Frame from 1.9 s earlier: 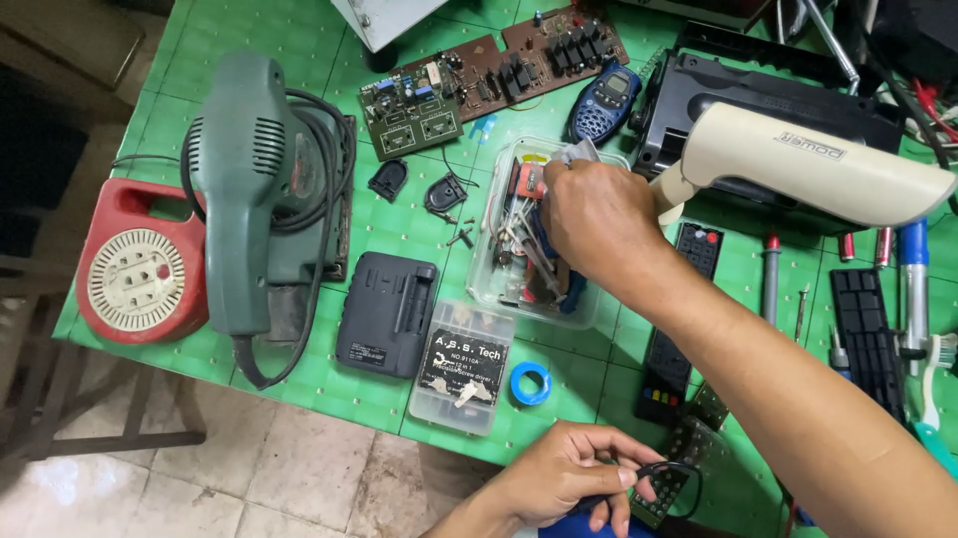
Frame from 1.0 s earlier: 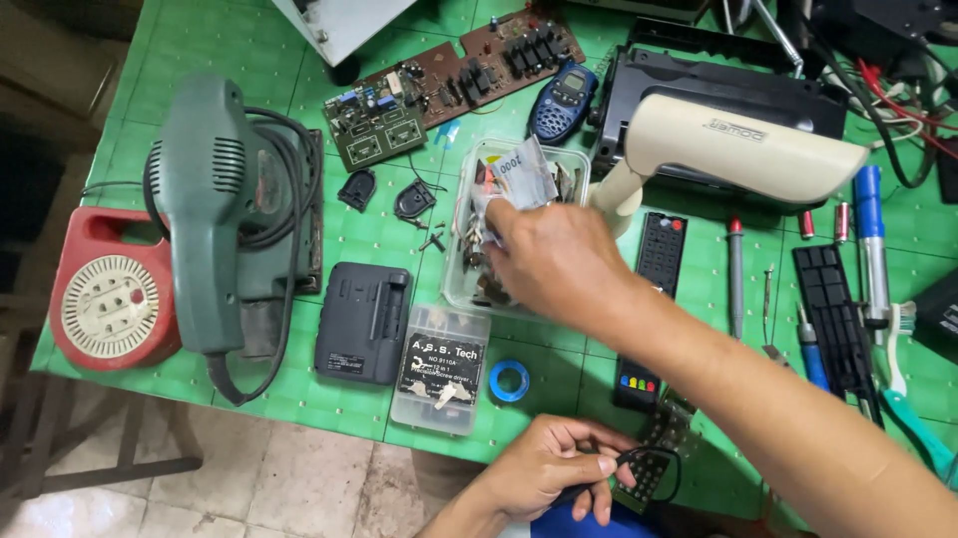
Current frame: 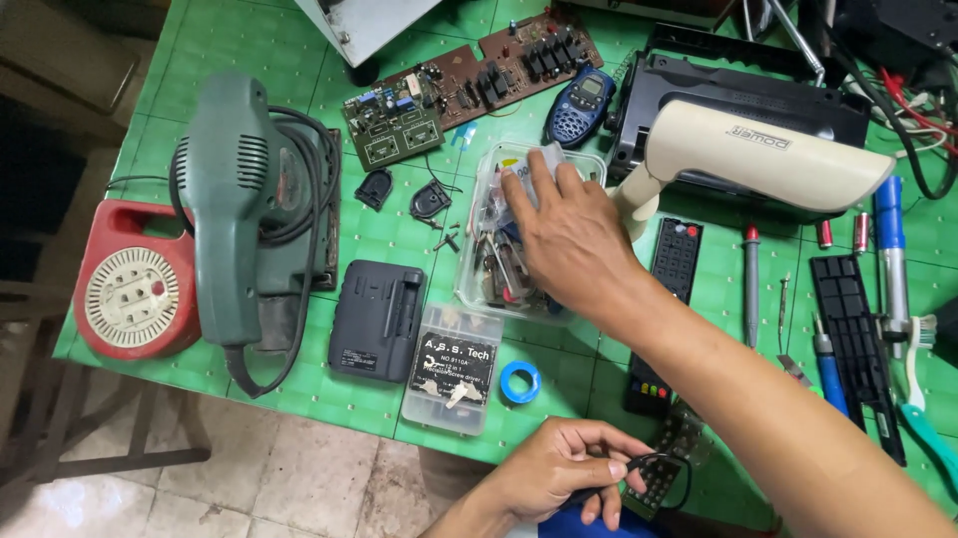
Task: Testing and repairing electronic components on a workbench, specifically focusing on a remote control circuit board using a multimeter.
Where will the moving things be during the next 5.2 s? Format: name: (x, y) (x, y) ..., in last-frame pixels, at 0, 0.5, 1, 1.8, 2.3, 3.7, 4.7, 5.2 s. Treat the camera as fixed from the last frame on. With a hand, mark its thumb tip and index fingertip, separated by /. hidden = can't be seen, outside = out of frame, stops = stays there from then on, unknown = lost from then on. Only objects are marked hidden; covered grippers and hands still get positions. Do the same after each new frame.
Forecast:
small plastic bag marked 1000: (536, 167) (535, 180) (542, 201) (530, 215) (493, 203) (484, 217) stops
right hand: (535, 220)/(511, 167) (542, 238)/(518, 191) (532, 284)/(533, 272) (507, 261)/(520, 209) (473, 254)/(482, 232) (522, 219)/(540, 164) (586, 235)/(573, 254) (581, 233)/(550, 233)

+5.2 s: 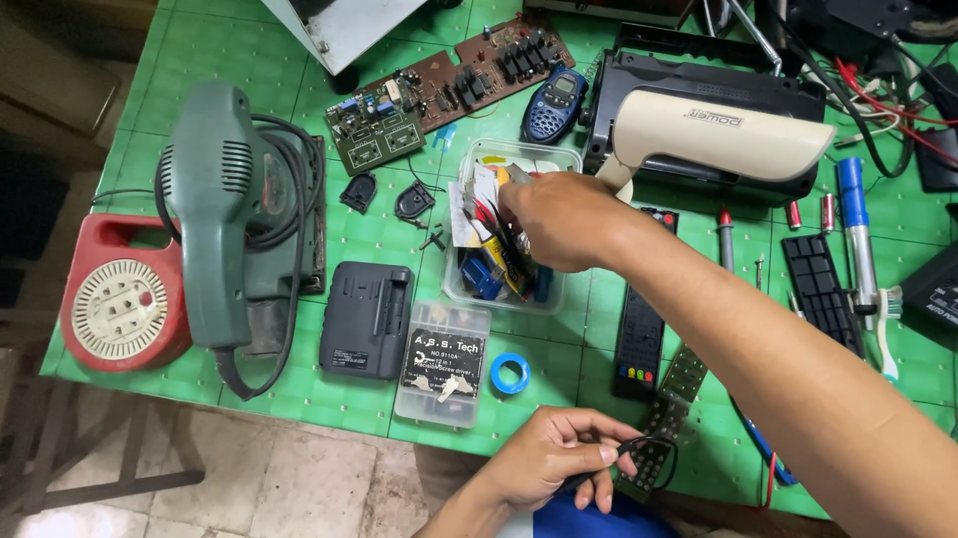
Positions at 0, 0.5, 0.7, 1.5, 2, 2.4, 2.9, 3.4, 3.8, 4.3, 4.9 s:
right hand: (560, 224)/(531, 226) (556, 219)/(512, 225) (553, 221)/(513, 208) (545, 213)/(536, 229) (554, 196)/(549, 212) (545, 205)/(525, 219) (536, 201)/(541, 210) (549, 212)/(539, 206) (550, 209)/(537, 211) (534, 214)/(531, 206) (495, 251)/(539, 256)

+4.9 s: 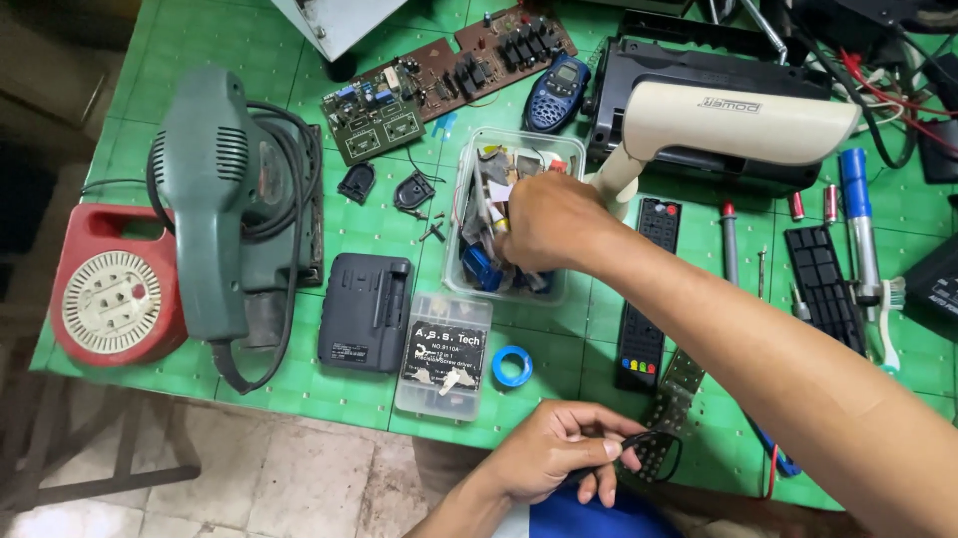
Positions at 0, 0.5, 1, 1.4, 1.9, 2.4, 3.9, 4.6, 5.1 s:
yellow glue tube: (500, 227) (501, 165) (485, 194) stops
thin curled silver wire: hidden hidden hidden hidden hidden hidden (666, 347) (681, 448) (661, 472)
left hand: (624, 447)/(645, 435) (624, 445)/(644, 436) (624, 446)/(644, 436) (623, 447)/(642, 436) (622, 449)/(642, 438) (623, 449)/(643, 438) (618, 441)/(636, 422) (611, 437)/(629, 418) (610, 438)/(628, 417)
right hand: (497, 242)/(542, 247) (491, 179)/(532, 195) (538, 193)/(507, 208) (571, 213)/(562, 226) (561, 195)/(558, 220) (543, 189)/(537, 198) (704, 373)/(685, 359) (696, 455)/(698, 430) (659, 434)/(670, 437)

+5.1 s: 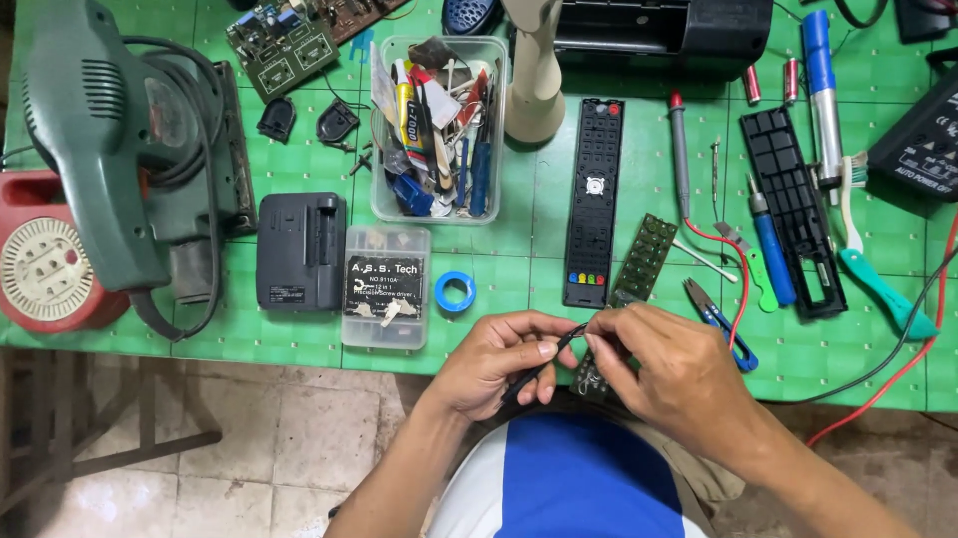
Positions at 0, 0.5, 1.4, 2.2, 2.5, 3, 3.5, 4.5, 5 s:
thin curled silver wire: (593, 374) (597, 379) (584, 376) (577, 380) (578, 380) (574, 384) (575, 386) (573, 382) (570, 377)
right hand: (591, 336)/(602, 339) (593, 337)/(600, 334) (590, 336)/(596, 337) (581, 336)/(589, 337) (582, 335)/(588, 337) (579, 336)/(586, 336) (581, 336)/(588, 335) (577, 331)/(584, 331) (584, 338)/(580, 329)

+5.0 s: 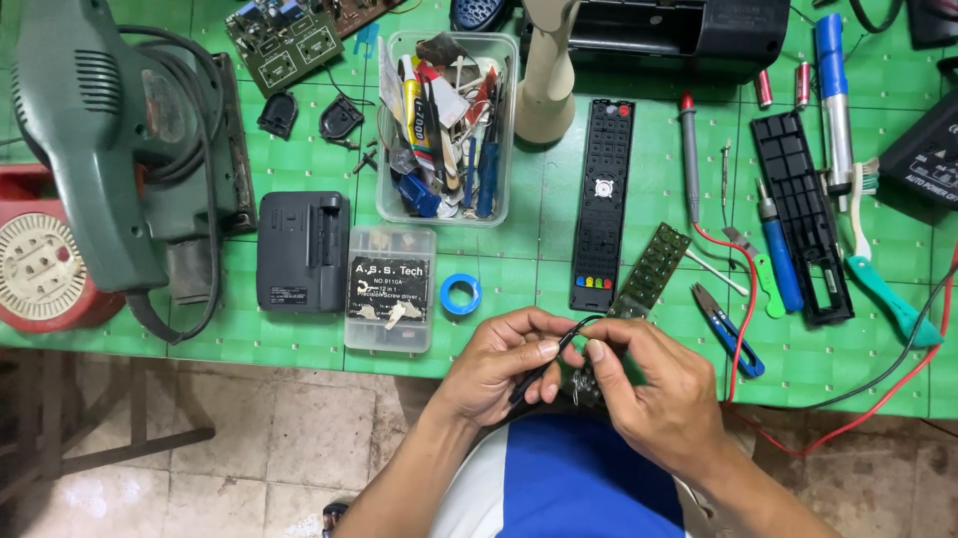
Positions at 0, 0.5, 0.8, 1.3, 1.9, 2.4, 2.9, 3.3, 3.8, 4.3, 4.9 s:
black multimeter probe with cable: (540, 363) (542, 366) (543, 365) (541, 363) (562, 338) (555, 327) (542, 340) stops
blue-handled thread snips: (726, 330) (726, 330) (726, 330) (726, 330) (726, 330) (726, 330) (725, 319) (736, 306) (778, 304) (670, 324) (620, 320)
thin curled silver wire: (581, 384) (590, 384) (589, 384) (586, 371) (584, 368) (580, 345) (586, 340) (586, 340) (579, 344) stops
left hand: (556, 348)/(572, 330) (560, 347)/(575, 333) (560, 348)/(574, 334) (556, 343)/(579, 322) (570, 340)/(574, 325) (558, 329)/(565, 318) (561, 320)/(576, 307) stops
right hand: (596, 344)/(591, 335) (595, 340)/(594, 335) (592, 340)/(595, 336) (607, 345)/(598, 313) (601, 344)/(601, 326) (622, 340)/(618, 328) (717, 319)/(734, 311) (743, 306)/(748, 308) (781, 302)/(783, 300) (664, 331)/(664, 303) (613, 329)/(623, 304)

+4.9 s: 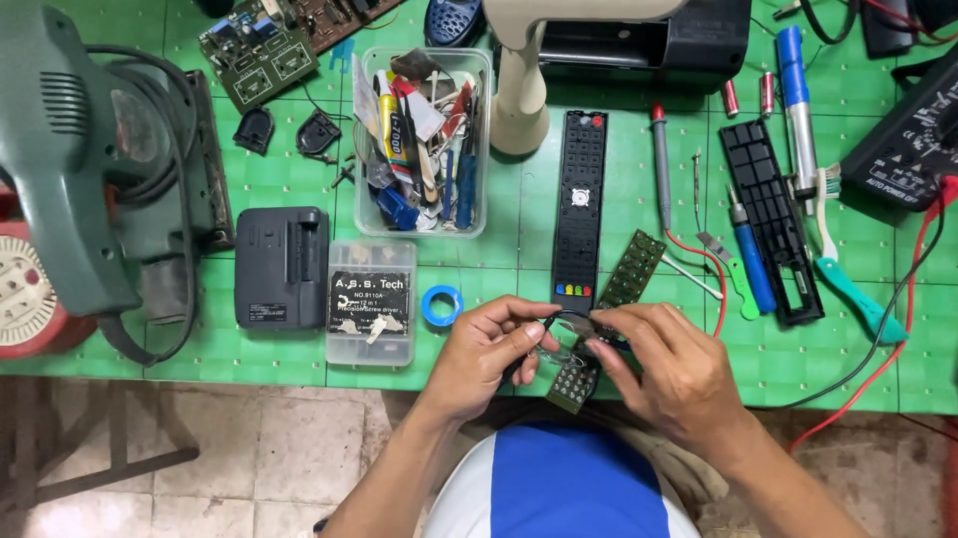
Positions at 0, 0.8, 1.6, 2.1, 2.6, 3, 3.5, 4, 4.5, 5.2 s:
black multimeter probe with cable: (524, 347) (522, 345) (517, 337) (519, 338) (531, 332) (571, 337) (673, 362) (774, 284) (729, 238) (677, 236)
blue-handled thread snips: (599, 330) (589, 325) (581, 299) (586, 299) (698, 212) (647, 202) stops
thin curled silver wire: (563, 357) (561, 352) (547, 312) hidden hidden hidden hidden hidden hidden hidden
left hand: (541, 326)/(557, 313) (539, 324)/(551, 307) (528, 305)/(537, 292) (530, 306)/(538, 289) (547, 309)/(557, 290) (582, 332)/(602, 317) (661, 362)/(696, 297) (719, 221)/(714, 209) (741, 224)/(742, 231) (694, 221)/(701, 237)
right hand: (593, 339)/(601, 315) (581, 328)/(577, 311) (571, 300)/(567, 285) (564, 300)/(561, 284) (670, 209)/(679, 192) (682, 235)/(690, 200) (675, 373)/(672, 341) (770, 304)/(771, 285) (792, 265)/(795, 252) (955, 119)/(952, 143)

